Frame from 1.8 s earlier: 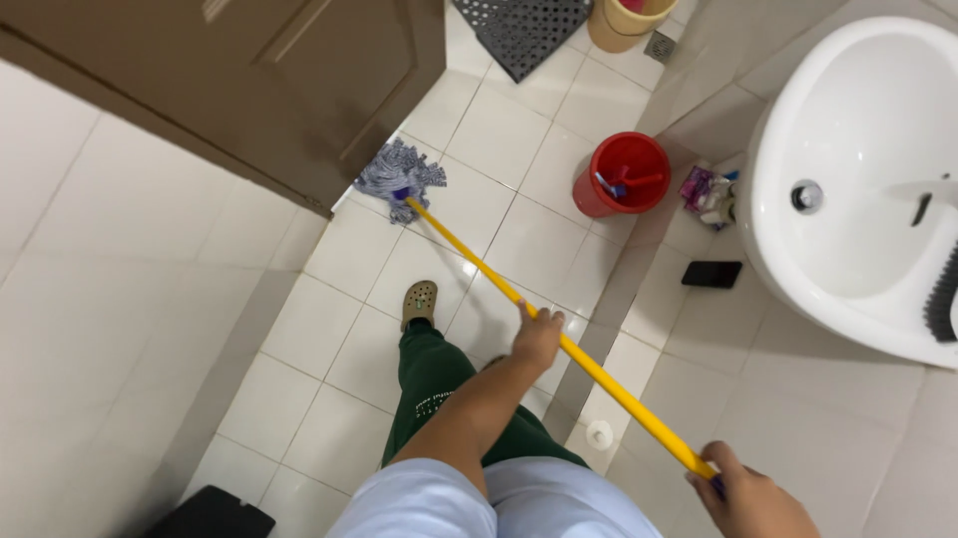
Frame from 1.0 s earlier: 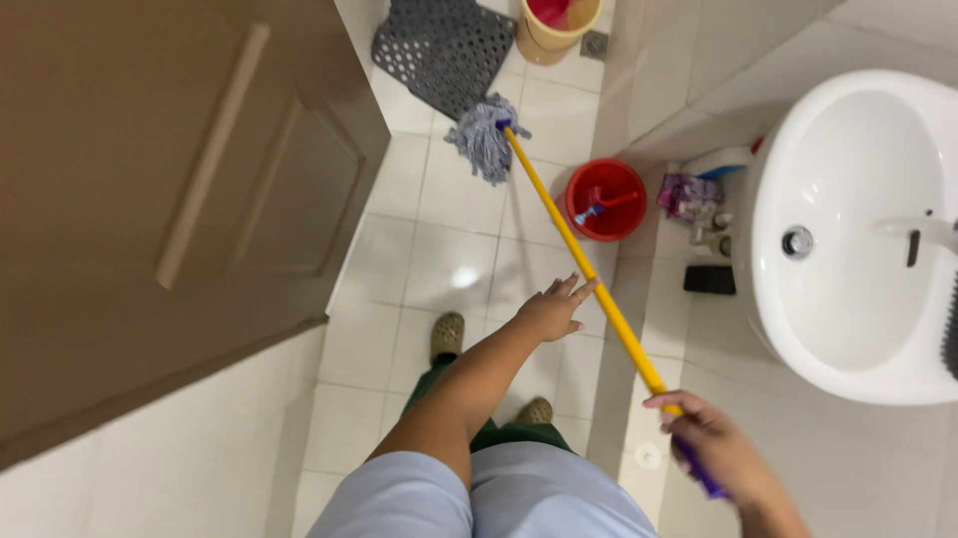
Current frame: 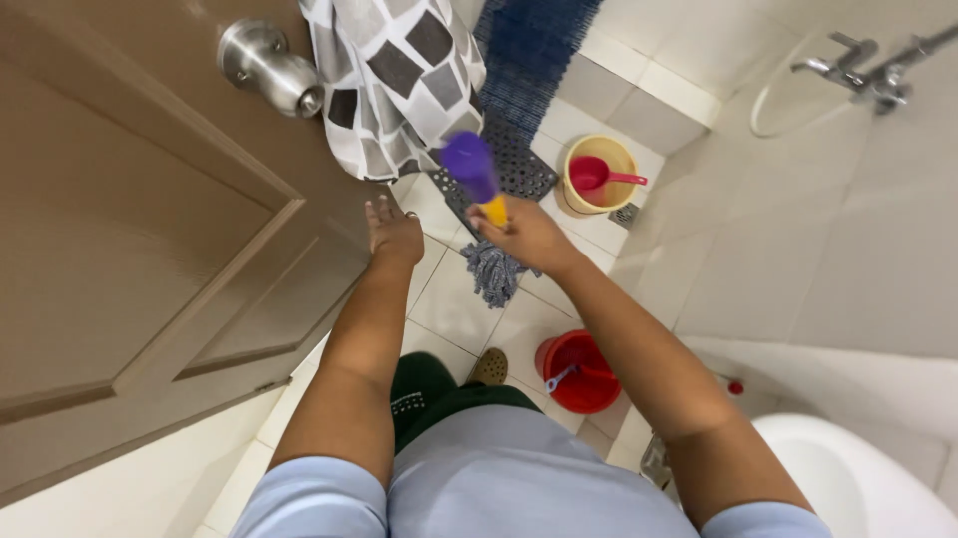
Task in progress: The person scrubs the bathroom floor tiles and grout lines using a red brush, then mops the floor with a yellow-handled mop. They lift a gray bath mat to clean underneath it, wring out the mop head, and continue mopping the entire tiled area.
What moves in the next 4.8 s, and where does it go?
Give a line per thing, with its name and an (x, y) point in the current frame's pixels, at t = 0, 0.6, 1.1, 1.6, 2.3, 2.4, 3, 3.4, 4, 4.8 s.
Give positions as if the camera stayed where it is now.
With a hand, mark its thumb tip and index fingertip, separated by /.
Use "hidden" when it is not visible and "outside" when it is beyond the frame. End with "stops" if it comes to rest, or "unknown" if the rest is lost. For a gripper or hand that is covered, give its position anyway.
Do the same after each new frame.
yellow-handled string mop: (494, 218) (463, 96) (469, 56) (463, 65) (417, 136) (403, 147) (367, 241) (352, 295) (310, 319) (287, 392)
brown paneled door: (180, 269) (142, 251) (181, 276) (276, 356) (352, 465) (351, 486) outside outside stops
left hand: (409, 234)/(406, 214) (401, 192)/(393, 181) (405, 208)/(391, 193) (434, 270)/(418, 248) (483, 373)/(459, 356) (487, 386)/(460, 368) (477, 419)/(452, 428) (421, 290)/(385, 314) (318, 301)/(290, 315) (306, 368)/(292, 409)
right hand: (472, 224)/(471, 216) (424, 76)/(427, 55) (437, 42)/(430, 5) (424, 43)/(423, 38) (373, 130)/(342, 109) (360, 145)/(350, 140) (351, 256)/(355, 247) (337, 315)/(341, 308) (239, 356)/(250, 337) (262, 424)/(264, 419)

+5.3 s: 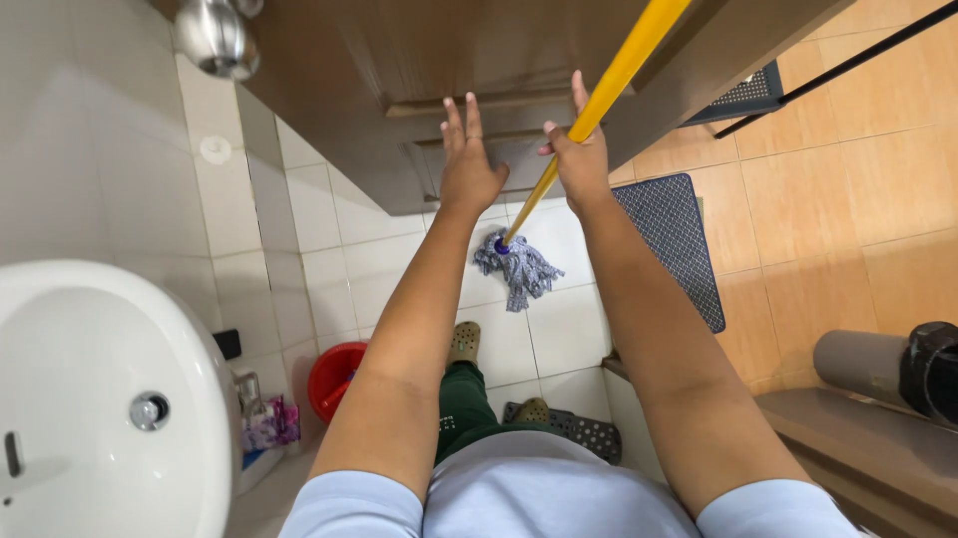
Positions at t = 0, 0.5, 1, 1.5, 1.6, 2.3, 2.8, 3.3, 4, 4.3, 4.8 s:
yellow-handled string mop: (557, 164) (574, 146) (585, 213) (640, 313) (632, 325) (537, 289) (480, 264) (521, 316) (457, 220) (502, 292) (498, 255)
brown paneled door: (464, 82) (483, 37) (565, 68) stops
left hand: (505, 171)/(467, 92) (487, 139)/(456, 58) (534, 234)/(518, 169) (667, 328)/(678, 301) (664, 334)/(675, 319) (542, 302)/(555, 292) (502, 290)/(511, 285) (558, 389)/(562, 388) (493, 277)/(501, 266) (551, 405)/(562, 398) (524, 333)/(537, 328)
right hand: (548, 129)/(579, 72) (557, 125)/(567, 88) (600, 167)/(609, 178) (729, 304)/(723, 324) (729, 329)/(718, 346) (597, 298)/(570, 298) (565, 356)/(577, 314) (612, 511)/(621, 499) (511, 313)/(517, 315) (583, 462)/(580, 467) (548, 384)/(556, 383)

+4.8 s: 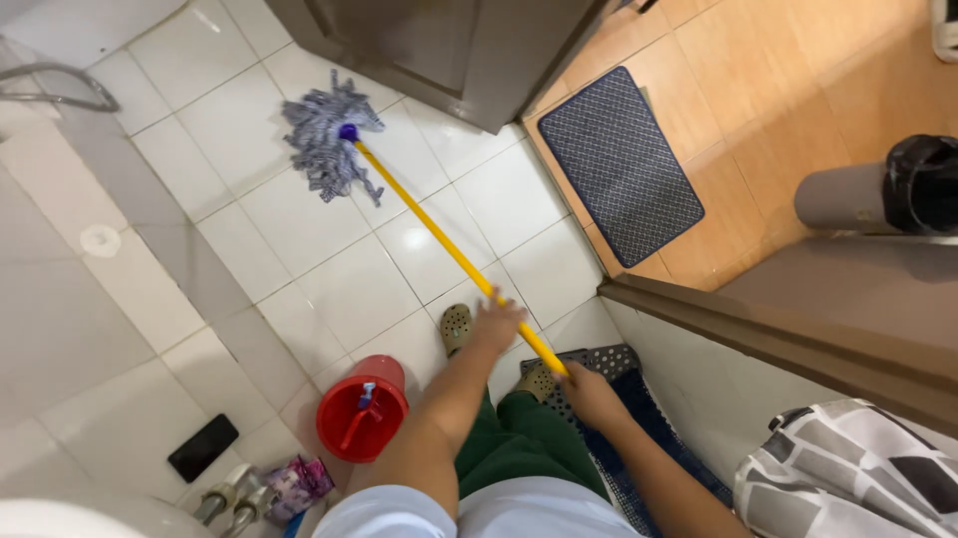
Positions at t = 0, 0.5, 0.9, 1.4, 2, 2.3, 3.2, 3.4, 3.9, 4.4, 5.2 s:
yellow-handled string mop: (457, 254) (501, 316) (552, 372) (498, 344) (411, 310) (462, 347) (469, 368) (499, 379) (582, 457) (626, 478) (609, 520)
left hand: (514, 323)/(525, 310) (553, 380)/(554, 370) (603, 450)/(605, 432) (516, 385)/(524, 359) (441, 350)/(437, 316) (505, 397)/(508, 375) (508, 408)/(506, 384) (541, 419)/(542, 404) (642, 537)/(659, 526) (662, 535)/(687, 507) (621, 535)/(628, 511)
right hand: (556, 376)/(564, 369) (605, 457)/(614, 452) outside (635, 498)/(655, 502) (524, 444)/(536, 435) (597, 508)/(607, 504) (596, 507)/(603, 502) (635, 530)/(641, 527) outside outside outside

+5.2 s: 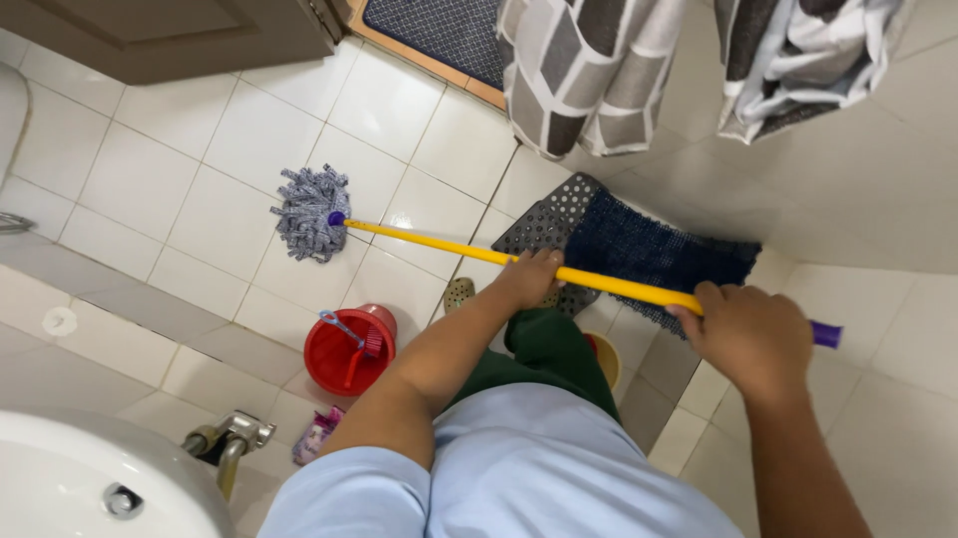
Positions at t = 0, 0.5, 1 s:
yellow-handled string mop: (509, 260) (562, 264) (546, 239)
left hand: (560, 284)/(559, 262) (633, 291)/(635, 280) (607, 259)/(611, 246)
right hand: (673, 311)/(712, 310) (782, 338)/(810, 332) (738, 275)/(771, 270)

